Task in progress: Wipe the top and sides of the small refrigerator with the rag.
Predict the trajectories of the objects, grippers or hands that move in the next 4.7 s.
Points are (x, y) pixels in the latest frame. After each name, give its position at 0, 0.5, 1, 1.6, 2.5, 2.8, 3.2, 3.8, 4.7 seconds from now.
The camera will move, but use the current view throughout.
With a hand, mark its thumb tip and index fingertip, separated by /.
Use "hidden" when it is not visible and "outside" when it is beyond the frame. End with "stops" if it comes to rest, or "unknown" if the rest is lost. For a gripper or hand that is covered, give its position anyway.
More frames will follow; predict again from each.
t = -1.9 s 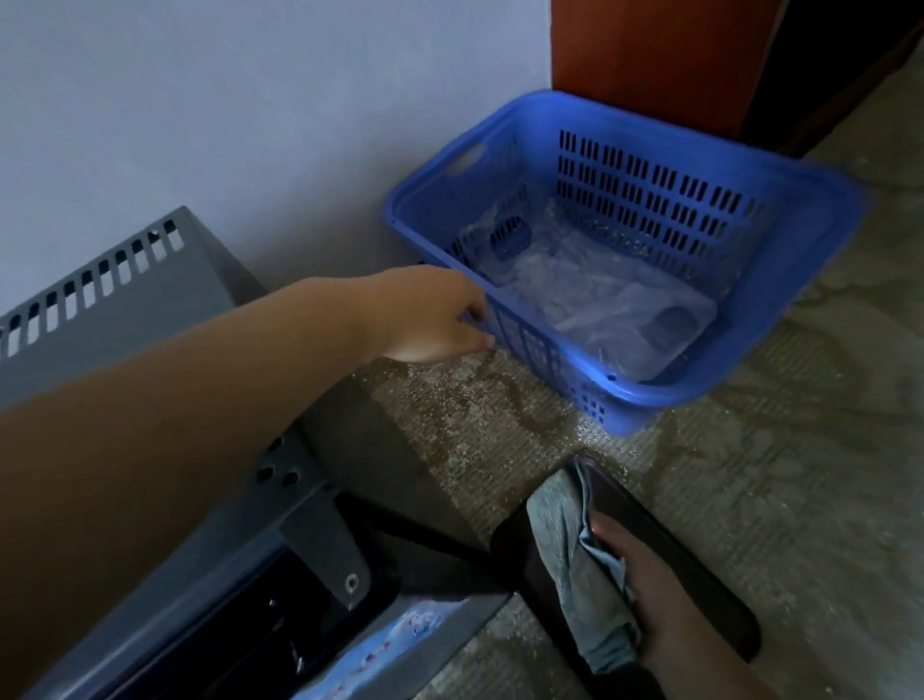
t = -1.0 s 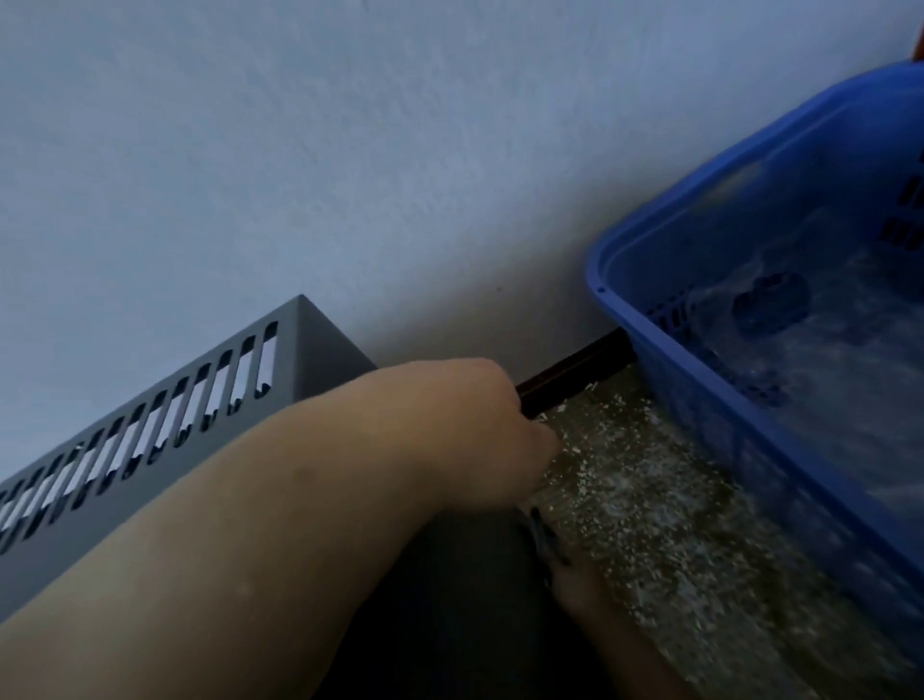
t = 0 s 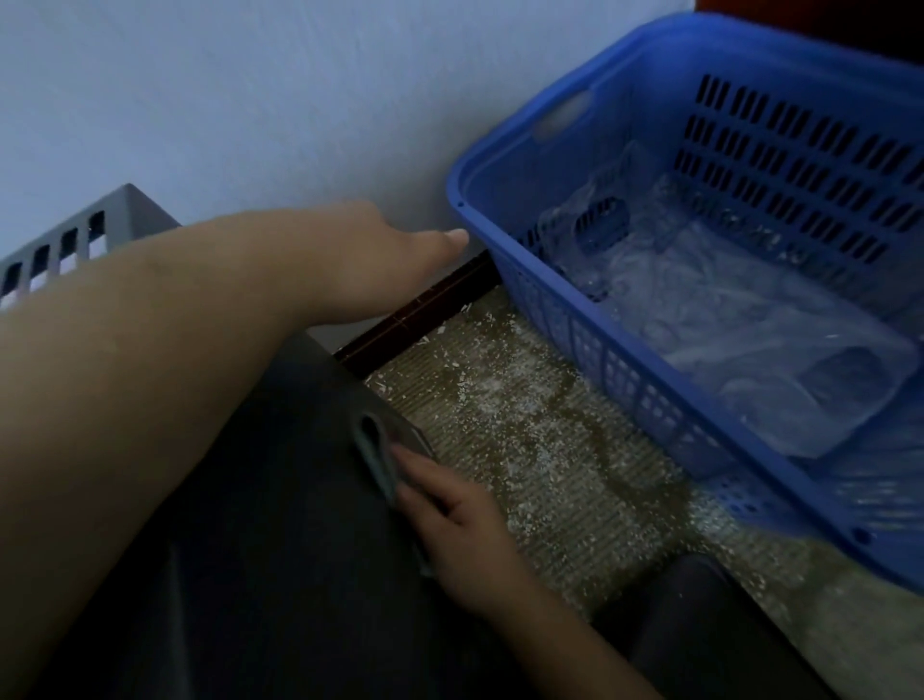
blue-green and purple rag: (384, 469) (389, 566) outside outside outside hidden hidden outside hidden
left hand: (474, 227)/(402, 251) (513, 296)/(442, 338) (510, 269)/(474, 318) unknown
right hand: (398, 490)/(383, 452) (412, 607)/(398, 539) outside/(496, 694) unknown

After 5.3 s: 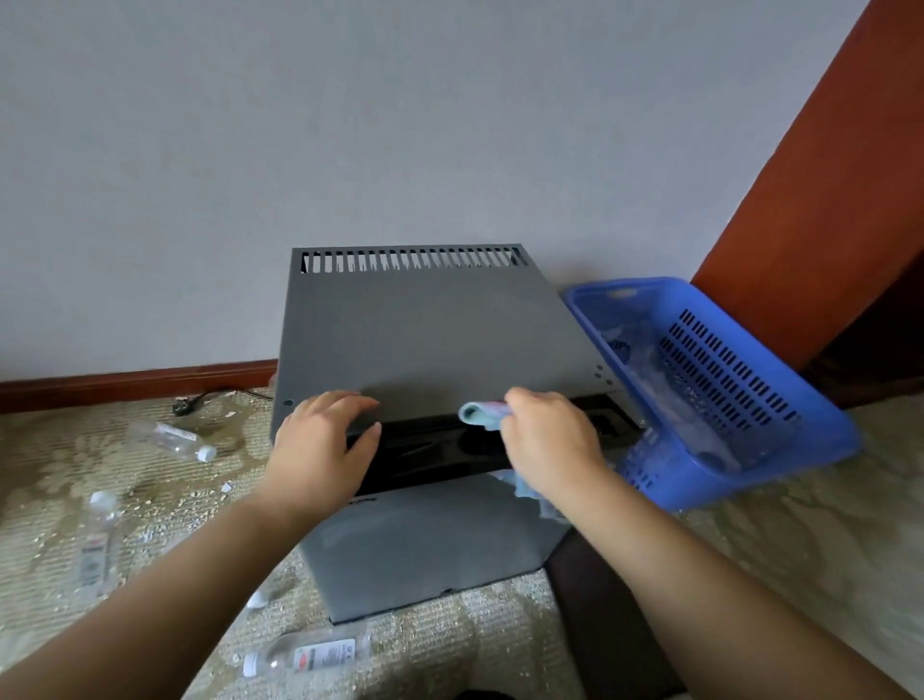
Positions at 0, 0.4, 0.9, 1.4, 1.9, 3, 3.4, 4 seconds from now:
blue-green and purple rag: (498, 430) (295, 471) (254, 402) (326, 332) (356, 273) (524, 437) (351, 358) (549, 260)
left hand: (377, 422)/(373, 407) (277, 380)/(293, 367) (183, 360)/(218, 392) (307, 335)/(316, 325) (313, 255)/(353, 279) (284, 685)/(281, 668) (234, 524)/(241, 521) (226, 453)/(233, 449)
right hand: (521, 412)/(515, 412) (281, 425)/(279, 418) (262, 357)/(228, 366) (339, 349)/(332, 300) (364, 268)/(348, 248) (524, 418)/(546, 385) (348, 361)/(372, 350) (557, 246)/(569, 230)

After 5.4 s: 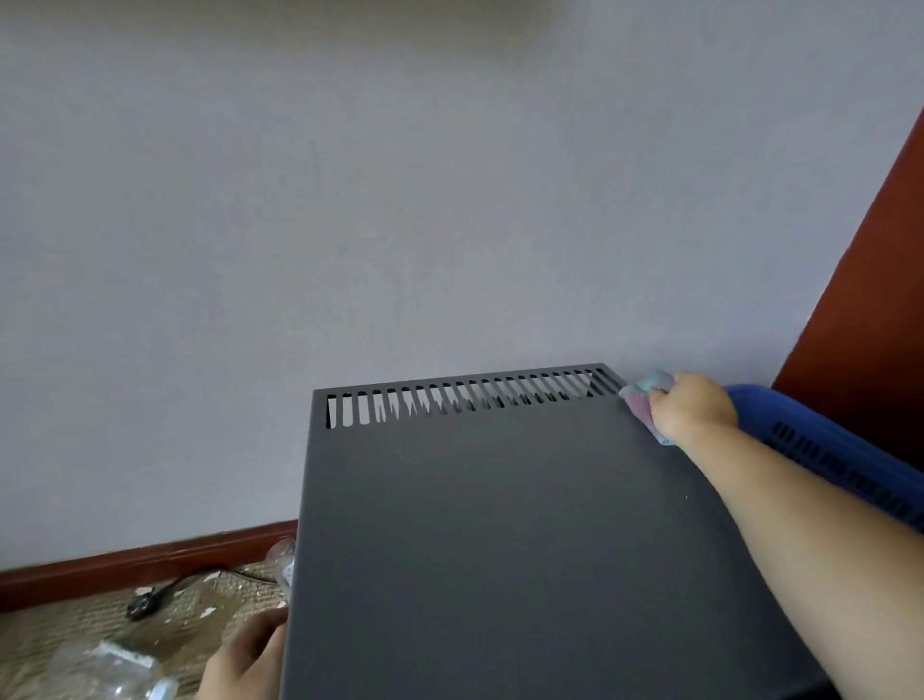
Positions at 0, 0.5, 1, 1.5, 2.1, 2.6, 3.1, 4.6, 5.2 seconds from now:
blue-green and purple rag: (647, 400) (216, 492) (417, 533) outside (439, 579) (716, 688) outside outside outside
right hand: (659, 392)/(670, 403) (212, 481)/(232, 485) (439, 527)/(440, 507) outside (460, 539)/(451, 475) outside outside outside outside

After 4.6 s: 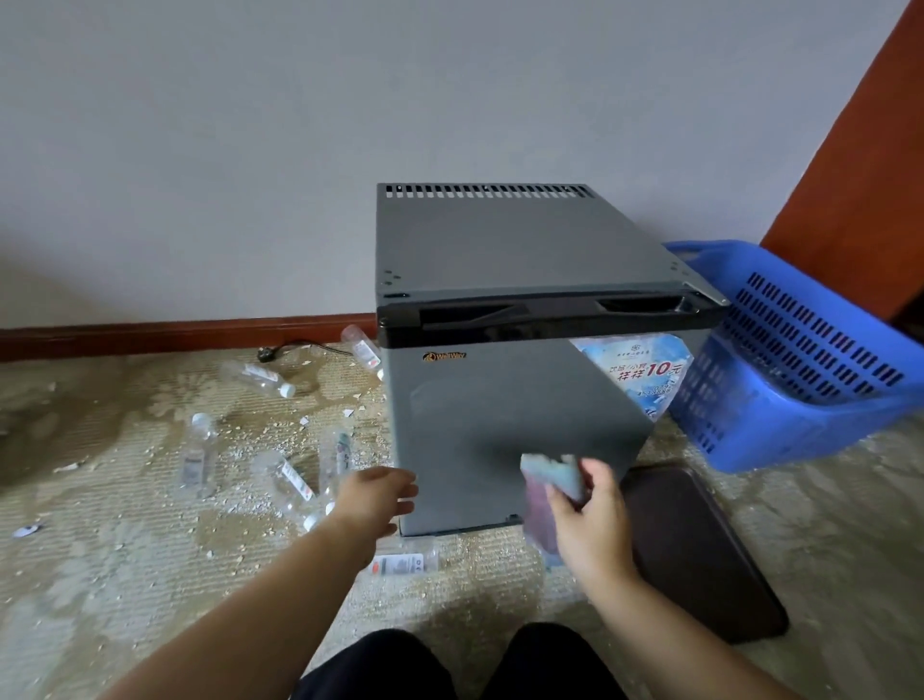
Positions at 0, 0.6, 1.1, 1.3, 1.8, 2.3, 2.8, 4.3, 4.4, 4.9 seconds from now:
blue-green and purple rag: (550, 499) (432, 404) (428, 481) (456, 455) (497, 368) (507, 472) (541, 393) (436, 487) (493, 485) (548, 510)
left hand: (409, 475)/(417, 480) (382, 471)/(395, 475) (406, 512)/(414, 507) (438, 492)/(444, 480) (473, 390)/(476, 385) (489, 496)/(493, 476) (520, 409)/(518, 404) (430, 474)/(435, 461) (428, 489)/(433, 473) (446, 486)/(454, 475)
right hand: (550, 485)/(573, 464) (422, 412)/(414, 407) (415, 508)/(409, 511) (443, 472)/(441, 476) (494, 388)/(485, 381) (503, 489)/(493, 492) (540, 412)/(525, 392) (435, 495)/(436, 491) (493, 478)/(490, 484) (547, 503)/(566, 502)

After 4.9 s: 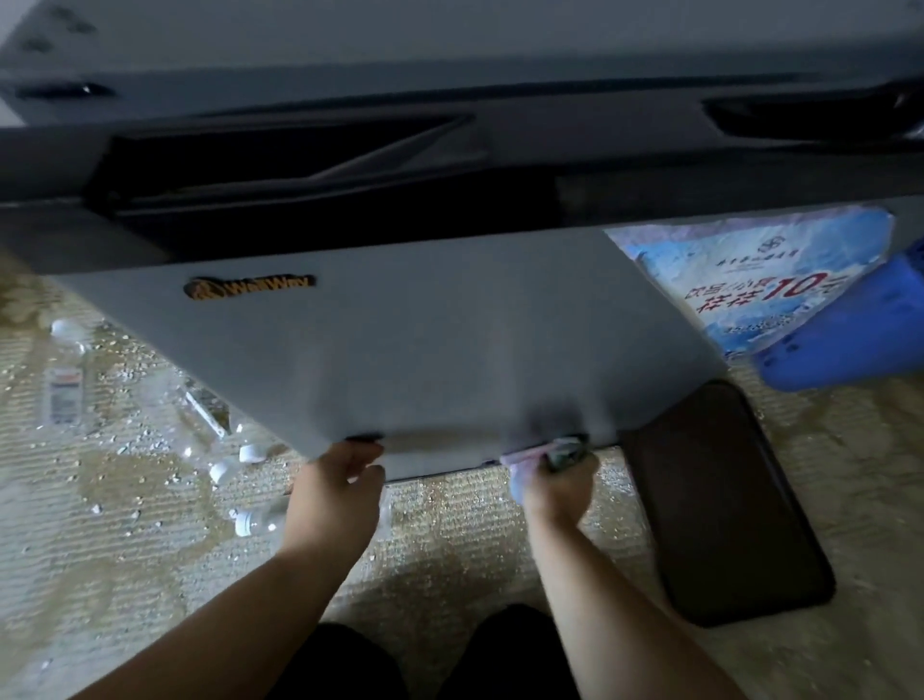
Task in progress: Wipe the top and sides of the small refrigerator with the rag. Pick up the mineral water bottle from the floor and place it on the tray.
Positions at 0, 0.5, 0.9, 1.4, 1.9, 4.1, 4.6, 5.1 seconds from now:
blue-green and purple rag: (540, 462) (373, 484) (545, 355) (545, 560) (473, 580) (454, 548) stops
clear water bottle with white cap: (274, 521) (274, 521) (274, 521) (274, 521) (274, 521) hidden (90, 549) (512, 622)
left hand: (374, 465)/(389, 445) (283, 493)/(298, 473) (321, 514)/(341, 487) (379, 509)/(473, 534) (421, 583)/(433, 563) unknown
right hand: (539, 454)/(566, 451) (373, 480)/(377, 465) (572, 353)/(580, 335) (603, 541)/(462, 499) (530, 535)/(482, 567) unknown

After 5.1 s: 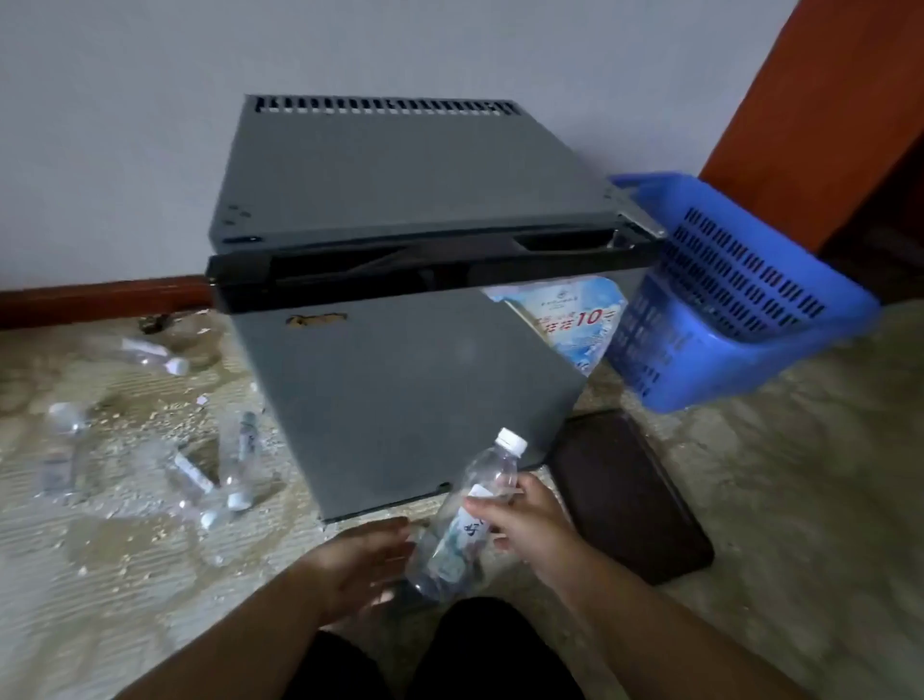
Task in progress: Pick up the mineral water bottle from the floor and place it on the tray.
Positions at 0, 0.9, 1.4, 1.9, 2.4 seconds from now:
clear water bottle with white cap: (466, 520) (594, 415) (597, 418) (597, 418) hidden
left hand: (429, 548)/(434, 534) (457, 485)/(457, 509) (431, 507)/(432, 517) (205, 541)/(171, 574) (140, 544)/(127, 554)
right hand: (460, 508)/(485, 488) (577, 439)/(596, 415) (584, 513)/(624, 485) (480, 542)/(473, 519) (278, 567)/(261, 538)

